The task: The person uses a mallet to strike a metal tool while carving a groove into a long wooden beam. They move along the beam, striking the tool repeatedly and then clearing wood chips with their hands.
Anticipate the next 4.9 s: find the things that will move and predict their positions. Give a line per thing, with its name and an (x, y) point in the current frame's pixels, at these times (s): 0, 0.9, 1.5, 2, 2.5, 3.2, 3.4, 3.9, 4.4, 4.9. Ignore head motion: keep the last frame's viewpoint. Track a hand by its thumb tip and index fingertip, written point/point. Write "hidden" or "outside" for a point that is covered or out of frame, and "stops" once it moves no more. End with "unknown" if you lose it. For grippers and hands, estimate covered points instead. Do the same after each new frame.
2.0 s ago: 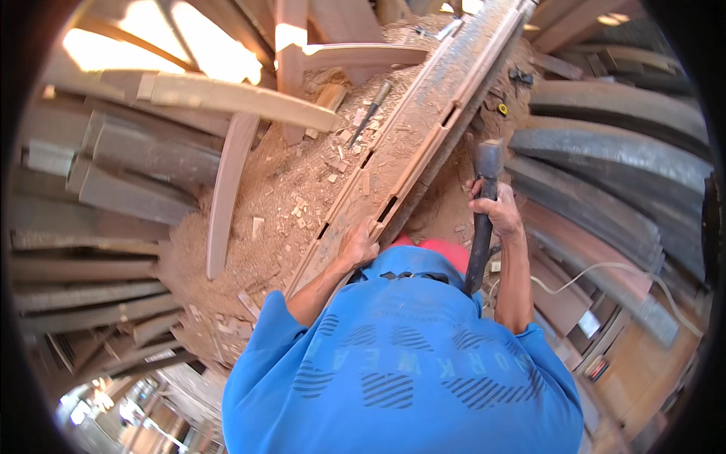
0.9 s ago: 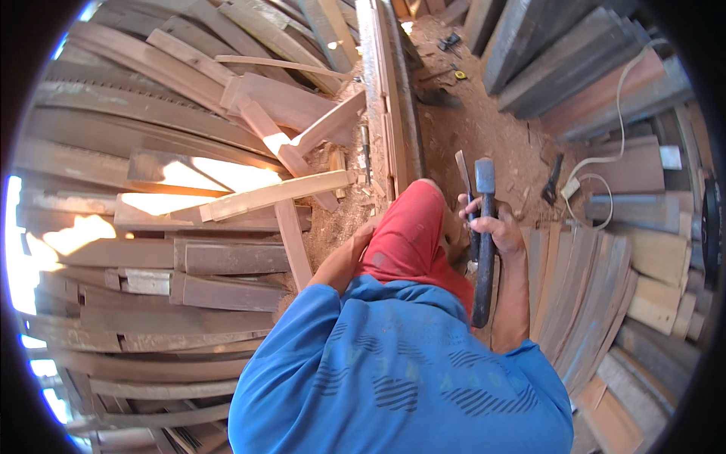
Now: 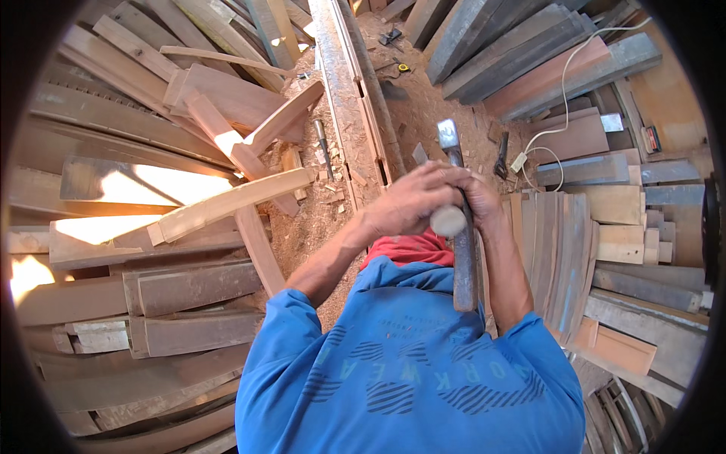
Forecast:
dark hatchet-shaped mallet: (458, 182) (527, 167) (471, 107) (443, 111) (411, 139) (527, 111) (521, 99) (474, 88) (443, 116) (522, 101)
wide-bladed wooden-handled chisel: (441, 207) (385, 126) (389, 138) (381, 138) (369, 154) (381, 129) (392, 135) (371, 147) (370, 141) (383, 140)
left hand: (444, 214)/(461, 204) (406, 126)/(398, 126) (406, 140)/(409, 136) (394, 136)/(396, 129) (394, 150)/(390, 135) (400, 126)/(400, 121) (408, 137)/(409, 129) (391, 143)/(391, 138) (393, 142)/(394, 138) (402, 139)/(403, 133)
right hand: (449, 170)/(436, 169) (468, 175)/(477, 170) (455, 123)/(466, 119) (434, 136)/(445, 124) (426, 157)/(428, 141) (479, 124)/(491, 124) (467, 108)/(474, 113) (429, 112)/(439, 93) (428, 142)/(436, 131) (461, 109)/(471, 106)

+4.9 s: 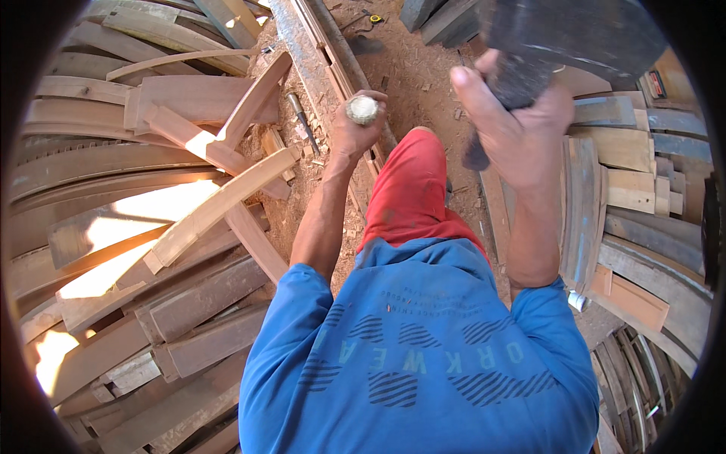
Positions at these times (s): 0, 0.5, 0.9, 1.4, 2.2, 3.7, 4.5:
dark hatchet-shaped mallet: (531, 66) (445, 44) (410, 82) (389, 136) (579, 85) (405, 112) (485, 75)
wide-bladed wooden-handled chisel: (362, 112) (352, 139) (390, 138) (354, 158) (365, 107) (372, 141) (353, 107)
left hand: (383, 108)/(384, 101) (376, 128)/(376, 119) (401, 134)/(400, 127) (378, 138)/(380, 133) (388, 102)/(386, 100) (387, 131)/(383, 117) (374, 102)/(373, 94)
right hand: (450, 82)/(462, 74) (397, 85)/(407, 65) (411, 115)/(418, 100) (408, 137)/(405, 116) (492, 76)/(506, 73) (407, 148)/(415, 132) (413, 114)/(420, 80)

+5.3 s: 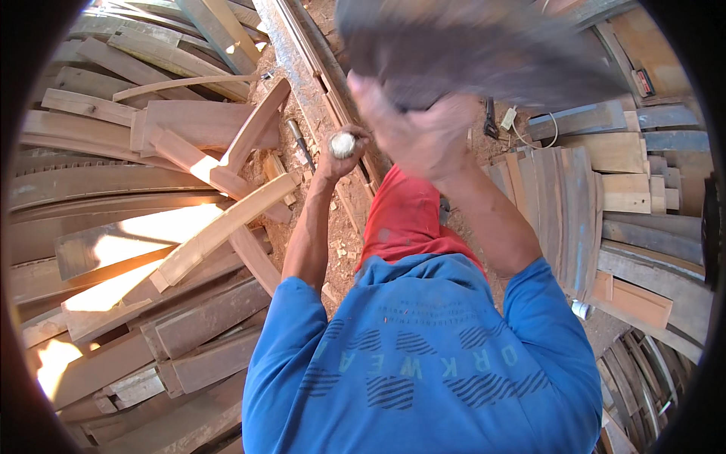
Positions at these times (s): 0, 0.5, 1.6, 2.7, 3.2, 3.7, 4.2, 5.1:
dark hatchet-shaped mallet: (437, 68) (395, 152) (478, 78) (438, 179) (541, 135) (416, 138) (415, 127) (456, 112)
wide-bladed wooden-handled chisel: (343, 146) hidden (369, 145) (343, 131) (365, 125) hidden hidden (356, 131)
left hand: (362, 138)/(362, 134) (370, 138)/(365, 130) (389, 143)/(389, 136) (366, 123)/(366, 120) (384, 124)/(383, 119) (397, 127)/(392, 112) (402, 135)/(397, 124) (377, 127)/(378, 123)
right hand: (362, 113)/(363, 84) (377, 183)/(384, 172) (416, 105)/(426, 94) (406, 186)/(412, 186) (477, 133)/(490, 123) (411, 161)/(418, 147) (422, 142)/(431, 128) (427, 138)/(436, 124)

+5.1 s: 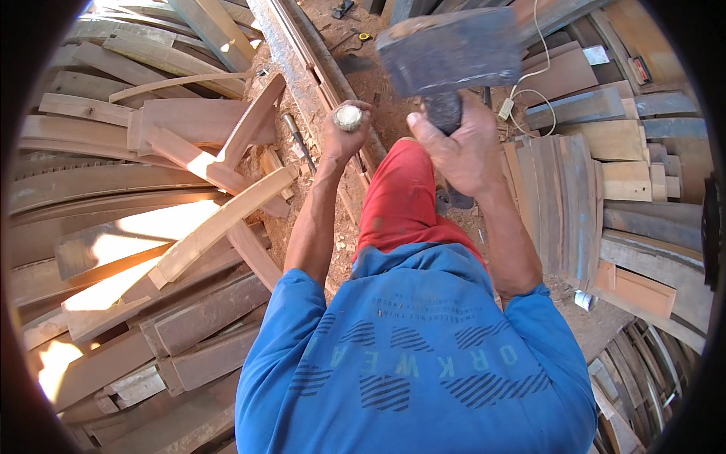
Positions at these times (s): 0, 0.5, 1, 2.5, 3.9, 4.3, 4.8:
dark hatchet-shaped mallet: (444, 91) (386, 103) (389, 98) (551, 85) (478, 61) (391, 111) (492, 78)
wide-bladed wooden-handled chisel: (348, 120) (360, 143) (368, 152) (339, 119) (350, 150) (339, 127) (346, 147)
left hand: (368, 116)/(370, 112) (374, 136)/(373, 130) (381, 145)/(382, 137) (363, 111)/(362, 108) (372, 145)/(372, 140) (352, 124)/(353, 120) (366, 138)/(365, 131)
right hand: (415, 118)/(425, 104) (388, 127)/(394, 110) (394, 127)/(398, 113) (454, 82)/(477, 61) (384, 85)/(394, 69) (386, 151)/(394, 132) (394, 100)/(401, 96)

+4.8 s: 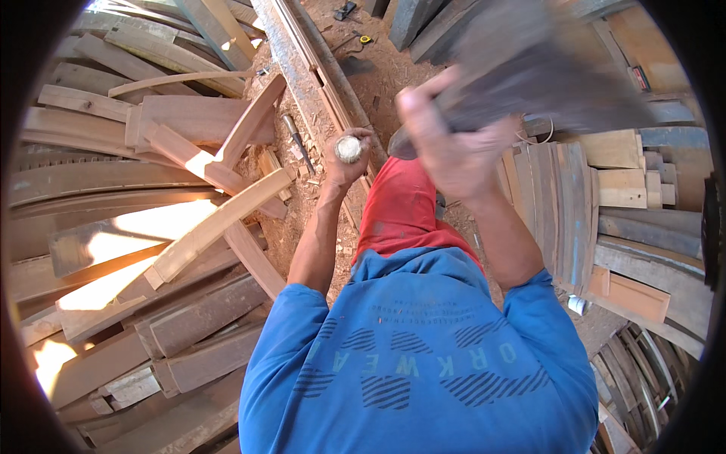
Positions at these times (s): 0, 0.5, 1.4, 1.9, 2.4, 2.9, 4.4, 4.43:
dark hatchet-shaped mallet: (505, 91) (397, 112) (413, 99) (391, 133) (398, 144) (467, 182) (442, 139) (440, 139)
wide-bladed wooden-handled chisel: (348, 150) (333, 124) (336, 126) (358, 146) (360, 161) (330, 149) (337, 246) (336, 246)
left hand: (368, 142)/(368, 135) (355, 120)/(354, 117) (355, 119)/(355, 114) (379, 137)/(377, 129) (379, 150)/(377, 135) (351, 144)/(329, 144) (334, 228)/(324, 229) (334, 229)/(324, 230)
right hand: (408, 106)/(416, 103) (392, 155)/(404, 138) (398, 144)/(405, 124) (405, 142)/(411, 129) (409, 172)/(415, 159) (434, 197)/(441, 193) (446, 160)/(453, 157) (443, 158)/(450, 156)

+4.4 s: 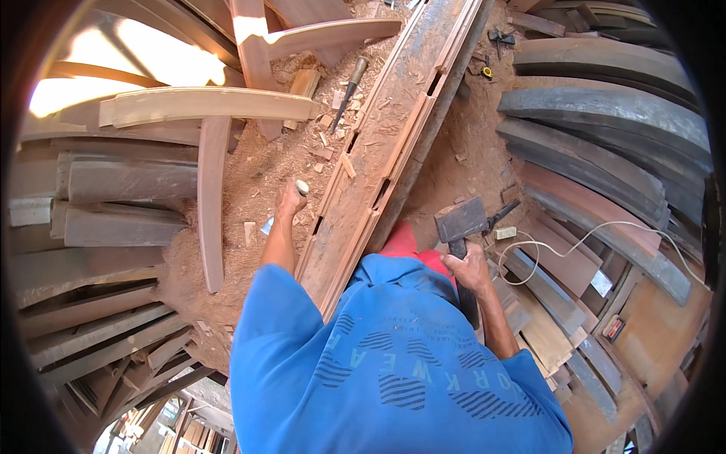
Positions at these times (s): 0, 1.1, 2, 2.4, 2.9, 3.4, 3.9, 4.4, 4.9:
dark hatchet-shaped mallet: (458, 241) (456, 243) (634, 228) (666, 200) hidden hidden (664, 169) (484, 164) hidden
wide-bladed wooden-handled chisel: (289, 203) hidden (309, 227) stops
narrow mortise chisel with wooden handle: (349, 92) (347, 88) (383, 156) (398, 164) (405, 191) (379, 179) (396, 178) (391, 203) (357, 250)
left hand: (302, 193)/(293, 184) (340, 109)/(338, 104) (399, 140)/(388, 147) (414, 152)/(398, 147) (414, 175)/(403, 179) (401, 173)/(392, 171) (410, 167)/(400, 160) (415, 180)/(410, 173) (389, 201)/(379, 206)
right hand: (445, 257)/(450, 259) (444, 255)/(448, 257) (616, 223)/(617, 203) (633, 168)/(622, 166) (678, 150)/(680, 140) unknown

